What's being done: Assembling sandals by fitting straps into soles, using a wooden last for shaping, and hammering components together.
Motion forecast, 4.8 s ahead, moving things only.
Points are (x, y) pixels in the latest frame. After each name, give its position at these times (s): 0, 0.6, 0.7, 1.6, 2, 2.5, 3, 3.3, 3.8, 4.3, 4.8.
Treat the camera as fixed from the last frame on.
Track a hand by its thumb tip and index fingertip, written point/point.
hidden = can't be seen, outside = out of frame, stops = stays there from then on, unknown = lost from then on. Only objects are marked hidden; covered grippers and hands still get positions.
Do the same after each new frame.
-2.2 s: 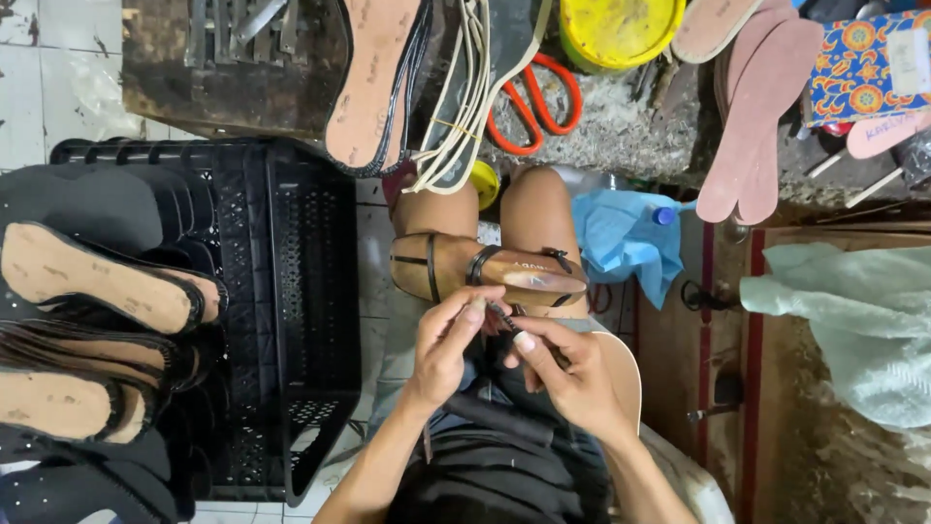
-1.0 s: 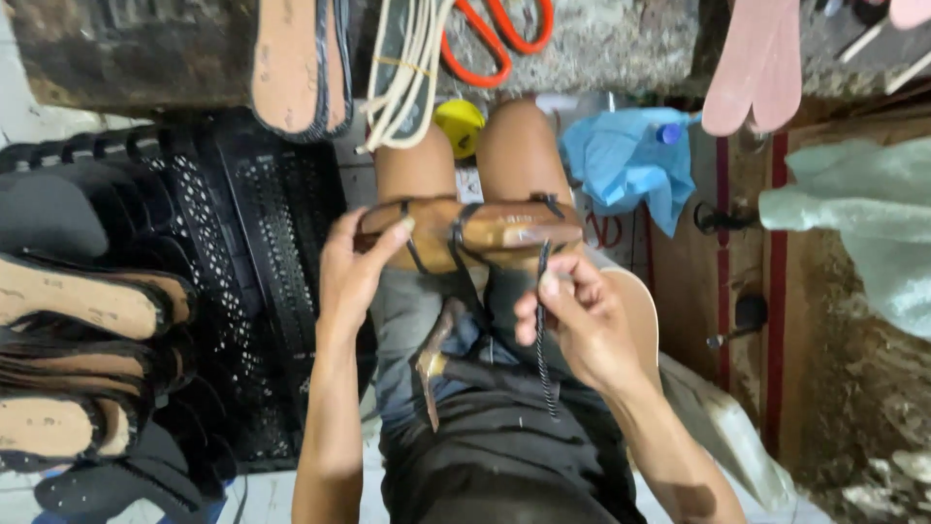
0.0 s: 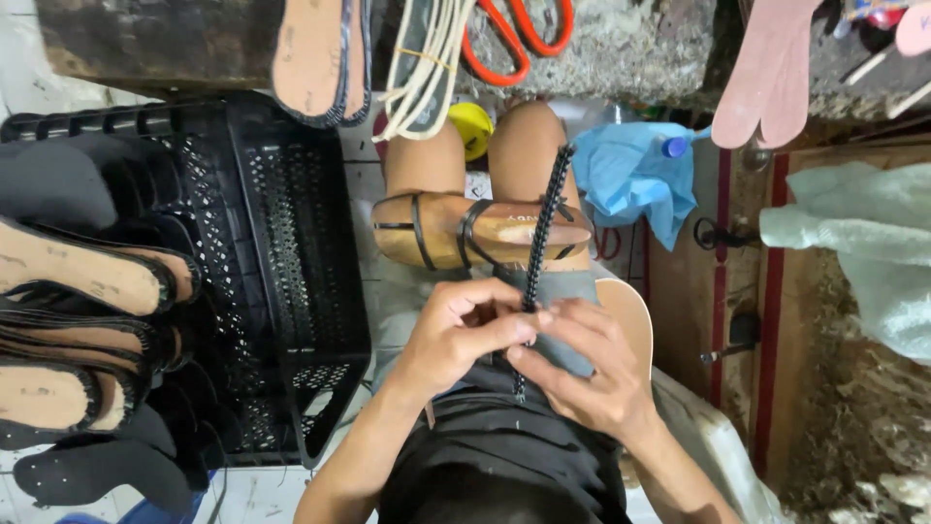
black-strapped sandal on wooden last: (480, 233) (482, 232) (482, 235) (518, 280) (523, 281) (530, 280) (526, 275) (504, 256) (462, 277) (473, 252) (484, 224)
braided black strap: (535, 269) (568, 373) (555, 373) (536, 358) (531, 363) (534, 362) (592, 421) (519, 338) (445, 307) (435, 278) (454, 272)
left hand: (536, 327)/(532, 317) (420, 221)/(399, 206) (422, 227)/(395, 205) (500, 380)/(510, 380) (506, 383)/(516, 390) (515, 388)/(520, 389) (510, 383)/(509, 387) (481, 337)/(478, 348) (408, 295)/(375, 284) (425, 299)/(384, 251) (436, 287)/(437, 238)
right hand: (518, 356)/(512, 357) (544, 391)/(574, 355) (538, 401)/(568, 363) (546, 377)/(548, 383) (542, 378)/(545, 383) (543, 376)/(547, 385) (537, 371)/(547, 382) (538, 370)/(539, 382) (496, 358)/(493, 380) (475, 310)/(473, 330) (497, 283)/(482, 306)

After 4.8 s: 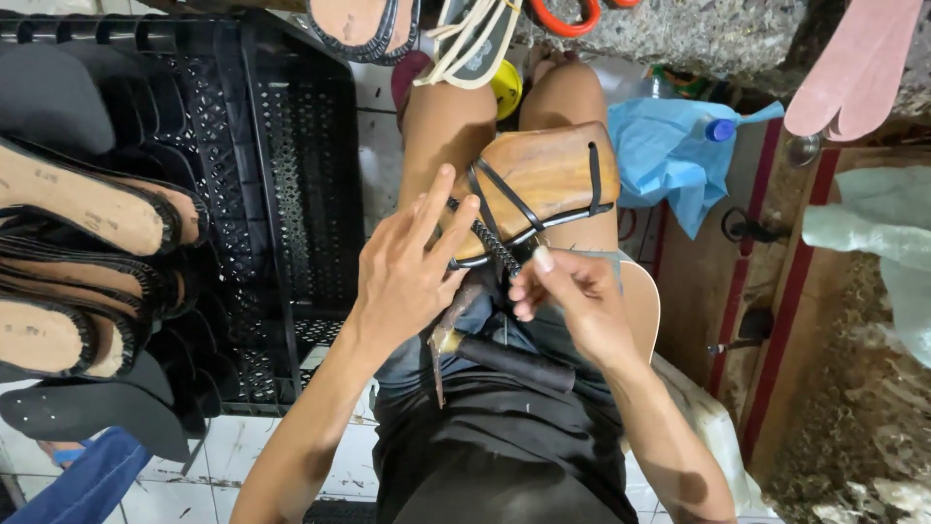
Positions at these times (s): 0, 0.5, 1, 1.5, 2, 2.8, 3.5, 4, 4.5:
black-strapped sandal on wooden last: (527, 192) (528, 190) (529, 188) (525, 186) (520, 176) (494, 213) (541, 187) (532, 172) (527, 167)
braided black strap: (489, 242) (483, 241) (481, 234) (476, 226) (471, 206) (472, 236) (538, 229) (546, 206) (537, 209)
cobbler's hammer: (483, 352) (483, 352) (483, 352) (483, 352) (483, 352) (483, 352) (462, 350) (684, 382) (639, 272)
left hand: (464, 255)/(477, 202) (462, 255)/(458, 206) (465, 253)/(457, 214) (459, 255)/(451, 208) (458, 242)/(447, 200) (461, 243)/(461, 220) (485, 236)/(514, 160) (484, 175)/(528, 126) (482, 166)/(523, 131)
right hand: (538, 258)/(515, 282) (516, 278)/(507, 297) (517, 270)/(506, 286) (494, 254)/(484, 264) (483, 232)/(477, 244) (493, 259)/(507, 179) (461, 374)/(465, 335) (608, 358)/(601, 319) (579, 275)/(592, 272)

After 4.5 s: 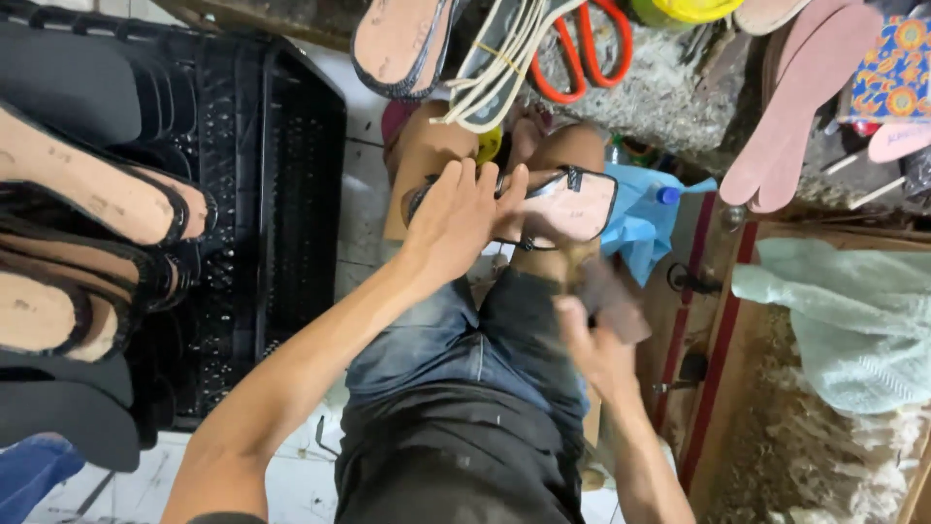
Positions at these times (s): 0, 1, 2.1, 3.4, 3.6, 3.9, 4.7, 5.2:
black-strapped sandal on wooden last: (521, 204) (529, 214) (516, 208) (532, 215) (541, 194) (467, 247) (502, 201) (492, 247)
braided black strap: (527, 240) (534, 243) hidden (526, 245) (504, 236) (459, 191) (524, 222) (561, 240)
cobbler's hammer: (608, 303) (634, 339) (545, 264) (543, 328) (440, 379) stops
left hand: (481, 200)/(521, 174) (474, 242)/(528, 175) (457, 250)/(461, 198) (488, 231)/(527, 171) (507, 261)/(528, 156) (454, 275)/(513, 245) (507, 290)/(484, 186) (407, 105)/(415, 95)
right hand: (557, 303)/(566, 303) (662, 325)/(613, 335) (523, 284)/(531, 271) (541, 338)/(560, 334) (453, 405)/(476, 378) (511, 361)/(513, 323) (556, 330)/(577, 318) (565, 264)/(576, 234)

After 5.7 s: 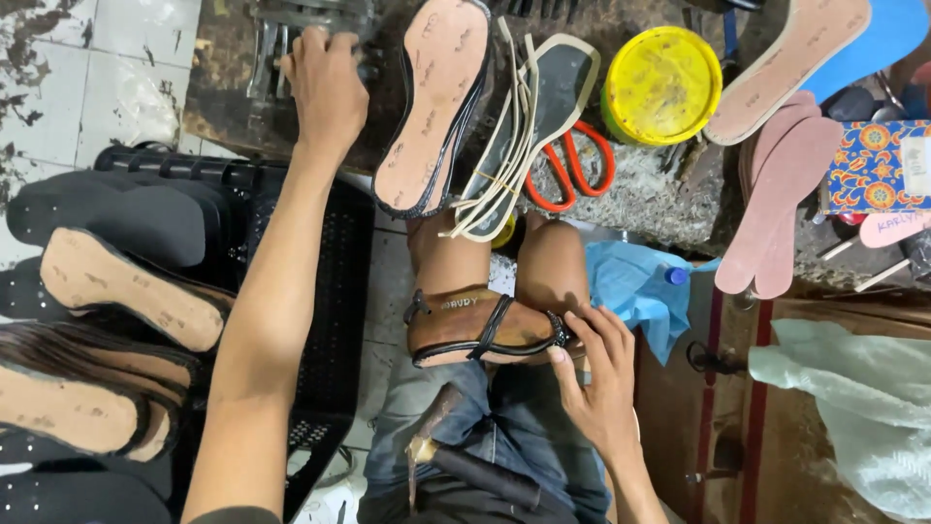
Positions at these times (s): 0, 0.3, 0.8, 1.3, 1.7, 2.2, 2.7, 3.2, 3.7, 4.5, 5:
black-strapped sandal on wooden last: (495, 327) (500, 331) (515, 330) (519, 324) (528, 314) (530, 313) (533, 309) (526, 314) (511, 311) (507, 311) (524, 309)
braided black strap: (557, 329) (559, 330) (561, 336) (537, 348) (544, 347) (543, 344) (546, 339) (544, 342) hidden hidden (543, 334)
cobbler's hammer: (457, 463) (457, 463) (457, 463) (457, 463) (457, 463) (457, 463) (457, 463) (448, 464) (579, 360) (544, 369) (630, 421)
metal shank strip: (393, 80) (429, 91) (514, 365) (528, 301) (511, 332) (512, 325) (522, 323) (519, 328) (490, 323) (492, 322) (515, 320)
left hand: (344, 62)/(351, 39) (407, 129)/(410, 109) (502, 385)/(477, 329) (458, 344)/(469, 301) (482, 351)/(478, 289) (485, 343)/(481, 291) (475, 316)/(476, 287) (466, 320)/(469, 295) (461, 318)/(457, 291) (453, 317)/(454, 297) (465, 318)/(462, 295)
right hand: (555, 353)/(565, 320) (587, 344)/(598, 316) (567, 381)/(558, 377) (587, 319)/(582, 309) (574, 334)/(566, 323) (570, 327)/(563, 318) (583, 327)/(587, 312) (447, 483)/(451, 443) (558, 399)/(564, 384) (527, 392)/(518, 418) (621, 450)/(597, 418)

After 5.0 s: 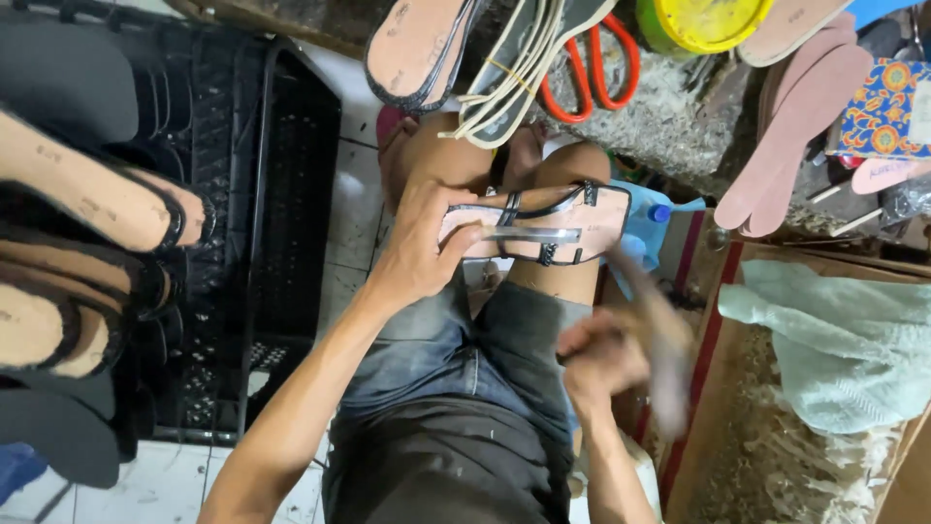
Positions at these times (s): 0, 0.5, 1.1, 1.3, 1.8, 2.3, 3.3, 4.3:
black-strapped sandal on wooden last: (532, 224) (519, 247) (540, 252) (530, 257) (530, 257) (530, 257) (530, 257) (526, 239)
braided black strap: (547, 253) (567, 238) (572, 242) (570, 242) (570, 242) (570, 242) (570, 242) (580, 196)
cobbler's hammer: (644, 338) (410, 363) (426, 373) stops
metal shank strip: (527, 234) (521, 274) (550, 282) (544, 283) (529, 286) (529, 286) (529, 286) (496, 242)
pink insole: (788, 134) (788, 134) (841, 117) (770, 196) (522, 402) (513, 309) (543, 364) (556, 221)
left hand: (475, 228)/(471, 203) (472, 271)/(463, 259) (539, 294)/(531, 271) (607, 327)/(609, 295) (510, 375)/(492, 367) (526, 342)/(523, 339) (531, 393)/(519, 322) (461, 273)/(466, 207)
right hand: (632, 366)/(604, 337) (485, 377)/(485, 358) (807, 190)/(800, 190) (732, 276)/(732, 270) (553, 385)/(551, 353) (516, 387)/(560, 319) (530, 396)/(541, 363) (566, 275)/(586, 225)

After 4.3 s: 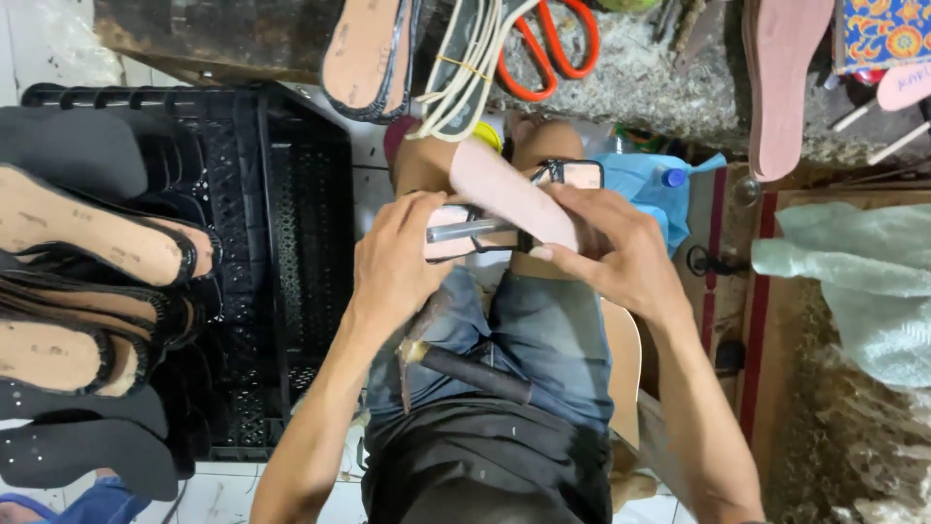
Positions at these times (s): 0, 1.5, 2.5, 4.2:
black-strapped sandal on wooden last: (502, 221) (495, 191) (511, 189) (524, 195)
cobbler's hammer: (448, 364) (448, 364) (448, 364) (618, 299)
pink insole: (516, 196) (492, 209) (523, 200) (553, 203)
left hand: (451, 265)/(441, 200) (456, 236)/(454, 212) (466, 241)/(455, 215) (488, 200)/(513, 165)
right hand: (540, 250)/(549, 196) (521, 244)/(522, 216) (590, 207)/(637, 164) (595, 294)/(587, 325)

